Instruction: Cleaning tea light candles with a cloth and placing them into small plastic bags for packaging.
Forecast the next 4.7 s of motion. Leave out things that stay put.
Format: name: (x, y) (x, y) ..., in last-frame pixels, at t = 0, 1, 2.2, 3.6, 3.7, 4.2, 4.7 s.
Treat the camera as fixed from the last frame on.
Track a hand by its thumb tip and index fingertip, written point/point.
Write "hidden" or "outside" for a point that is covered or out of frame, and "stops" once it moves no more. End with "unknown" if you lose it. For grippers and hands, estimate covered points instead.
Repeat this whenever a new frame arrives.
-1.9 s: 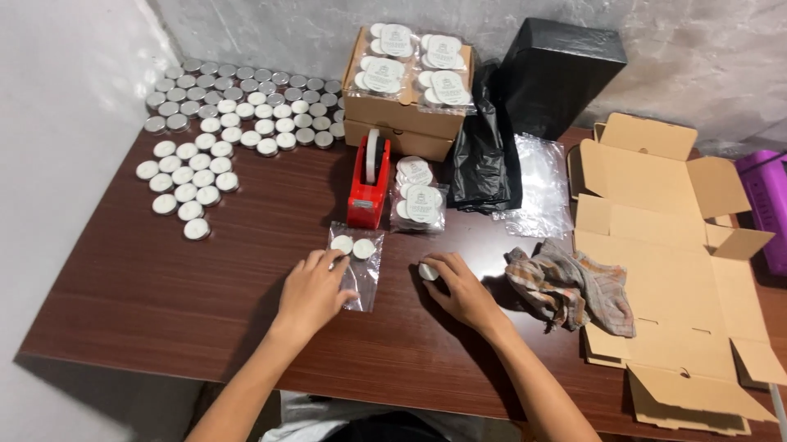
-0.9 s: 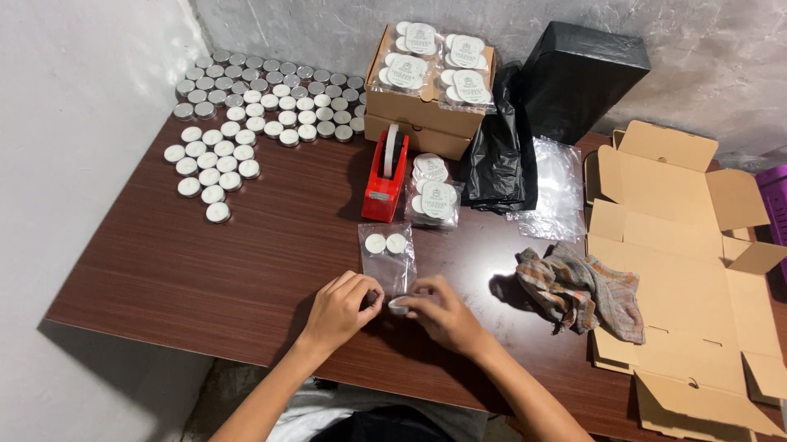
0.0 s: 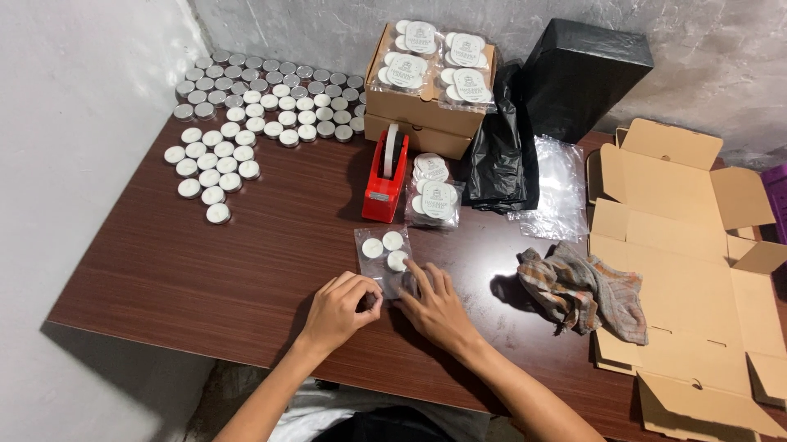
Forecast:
white tea light candle: (218, 214) (218, 214) (217, 214) (457, 246) (457, 253) (450, 245) (451, 253)
grey and orange checked cloth: (580, 291) (580, 291) (580, 291) (489, 267) (491, 265) (497, 262) (496, 261)
left hand: (380, 299)/(375, 299) (363, 305)/(363, 259) (228, 228)/(205, 206) (460, 262)/(459, 237) (460, 272)/(456, 244) (453, 254)/(453, 233) (450, 263)/(451, 240)
right hand: (400, 302)/(402, 289) (398, 303)/(390, 280) (396, 311)/(395, 279) (508, 245)/(501, 252) (497, 241)/(491, 246) (475, 263)/(470, 245) (457, 260)/(456, 248)

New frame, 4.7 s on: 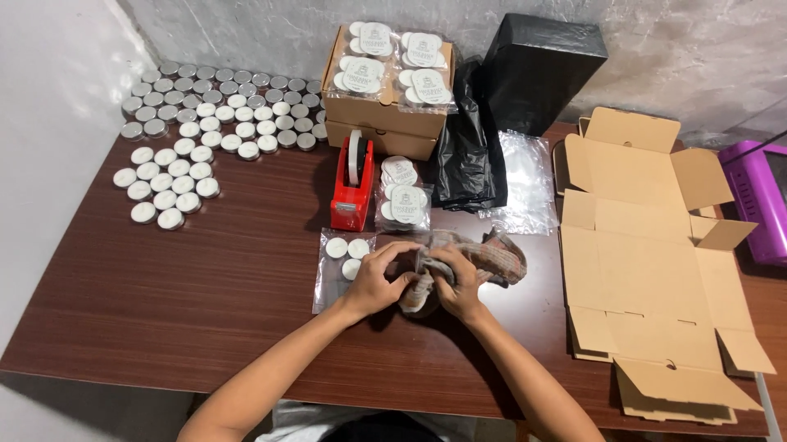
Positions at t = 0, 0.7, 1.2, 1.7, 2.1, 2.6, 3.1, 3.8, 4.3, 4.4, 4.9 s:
white tea light candle: (421, 260) (416, 259) (414, 257) (414, 254) (412, 250) (415, 252) (418, 258) (418, 257) (416, 255) (415, 256) (409, 248)
right hand: (430, 265)/(427, 253) (431, 257)/(420, 245) (422, 266)/(415, 255) (429, 257)/(423, 243) (422, 261)/(418, 250) (419, 268)/(428, 262) (427, 259)/(420, 252) (430, 257)/(423, 243) (425, 267)/(410, 261) (429, 261)/(415, 250) (419, 263)/(417, 260)

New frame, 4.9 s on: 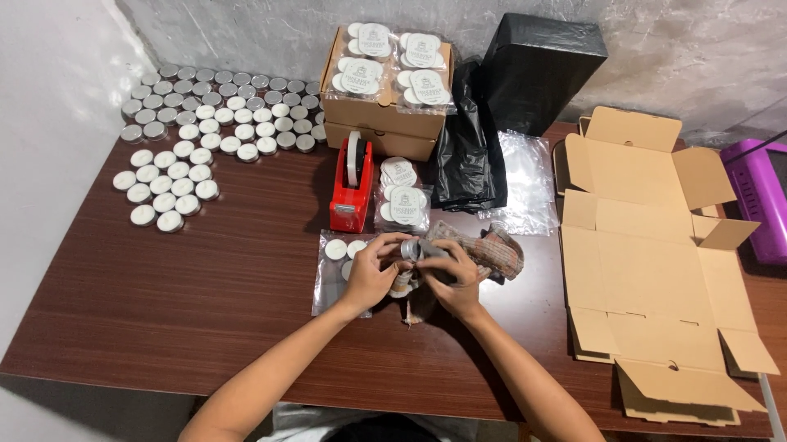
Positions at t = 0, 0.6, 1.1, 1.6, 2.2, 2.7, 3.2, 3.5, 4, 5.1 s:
white tea light candle: (409, 249) (411, 250) (416, 257) (418, 260) (416, 262) (417, 264) (409, 252) (412, 254) (413, 256) (421, 264)
left hand: (416, 262)/(411, 236) (415, 257)/(414, 236) (415, 264)/(421, 244) (413, 269)/(419, 246) (411, 268)/(420, 248) (411, 269)/(419, 249) (418, 264)/(414, 239) (416, 263)/(414, 239) (414, 263)/(413, 240) (424, 277)/(421, 250)

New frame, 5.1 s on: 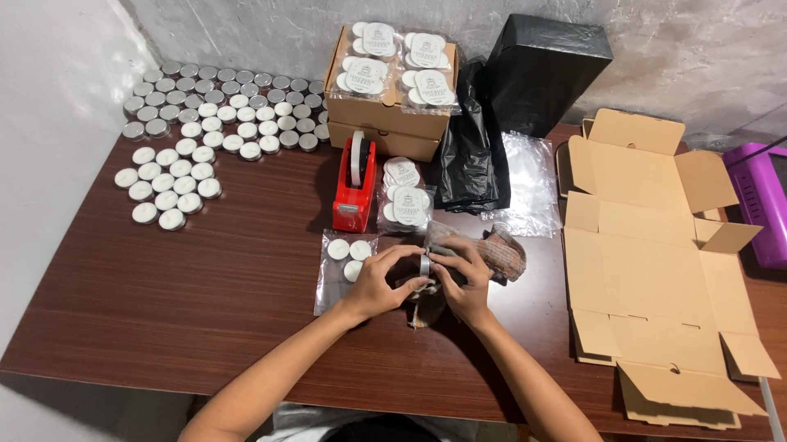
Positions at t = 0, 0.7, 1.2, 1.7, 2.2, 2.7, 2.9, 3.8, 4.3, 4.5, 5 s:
white tea light candle: (424, 265) (420, 262) (418, 262) (418, 261) (412, 256) (414, 257) (409, 251) (414, 255) stops
left hand: (427, 277)/(425, 251) (421, 270)/(419, 246) (418, 270)/(417, 247) (424, 270)/(422, 247) (420, 265)/(417, 242) (419, 266)/(418, 243) (415, 259)/(414, 238) (422, 266)/(414, 247) (422, 267)/(411, 248) (418, 265)/(410, 247) (421, 265)/(417, 246)
right hand: (433, 258)/(429, 251) (421, 268)/(420, 253) (422, 271)/(412, 270) (429, 264)/(427, 256) (423, 265)/(418, 261) (426, 261)/(421, 247) (419, 276)/(411, 258) (427, 260)/(432, 239) (425, 269)/(431, 266) (426, 260)/(429, 257) (425, 262)/(426, 241)

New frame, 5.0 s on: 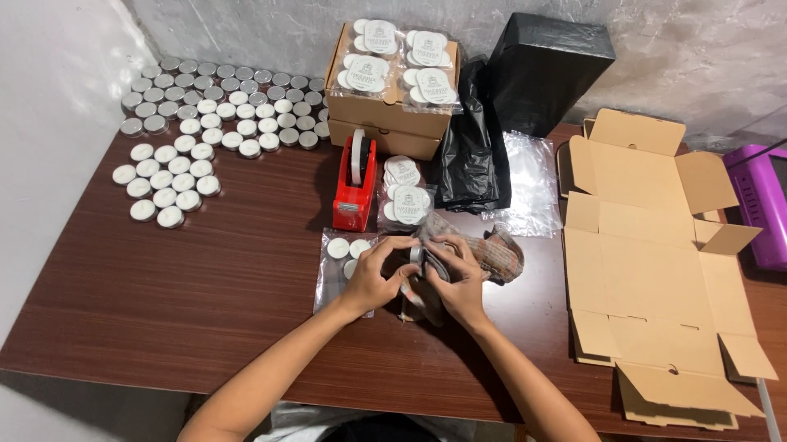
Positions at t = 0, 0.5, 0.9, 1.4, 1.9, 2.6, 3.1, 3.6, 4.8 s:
left hand: (421, 264)/(416, 245) (420, 269)/(426, 250) (420, 270)/(425, 249) (421, 270)/(423, 247) (420, 270)/(421, 249) (418, 264)/(416, 246) (417, 265)/(412, 244) (423, 270)/(423, 249) (411, 252)/(415, 236)
right hand: (424, 261)/(426, 240) (436, 255)/(429, 250) (432, 253)/(424, 249) (432, 254)/(423, 253) (435, 260)/(441, 248) (425, 275)/(431, 271) (416, 275)/(423, 253) (436, 256)/(430, 246) (426, 267)/(418, 266)

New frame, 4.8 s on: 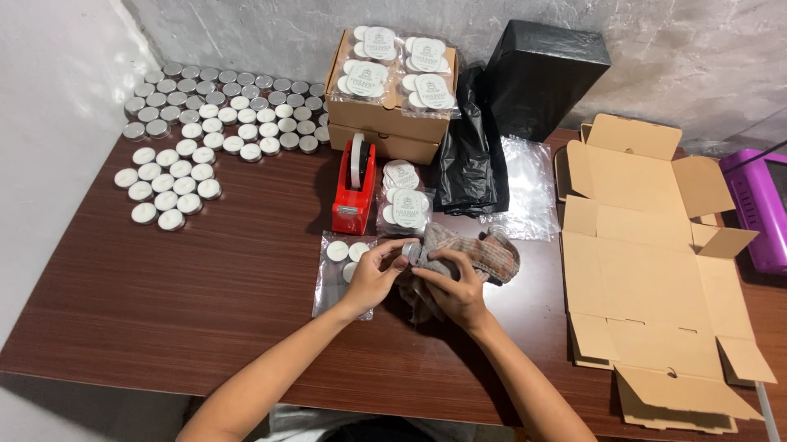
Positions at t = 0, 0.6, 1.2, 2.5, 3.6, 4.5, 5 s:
white tea light candle: (411, 252) (420, 258) (416, 260) (400, 259) (384, 299) (415, 282) (425, 278)
small clear plastic bag with tea lights: (342, 273) (342, 273) (342, 273) (342, 273) (345, 280) (405, 276) (414, 277)
grey and orange checked cloth: (464, 263) (465, 262) (464, 263) (542, 256) (535, 282) stops
left hand: (410, 254)/(415, 239) (418, 266)/(421, 248) (413, 269)/(422, 251) (404, 274)/(405, 248) (337, 330)/(336, 307) (393, 311)/(390, 294) (390, 299)/(389, 294)
right hand: (426, 270)/(418, 269) (438, 260)/(440, 240) (429, 264)/(424, 255) (574, 246)/(574, 238) (378, 308)/(381, 296) (410, 294)/(414, 282) (418, 285)/(422, 274)

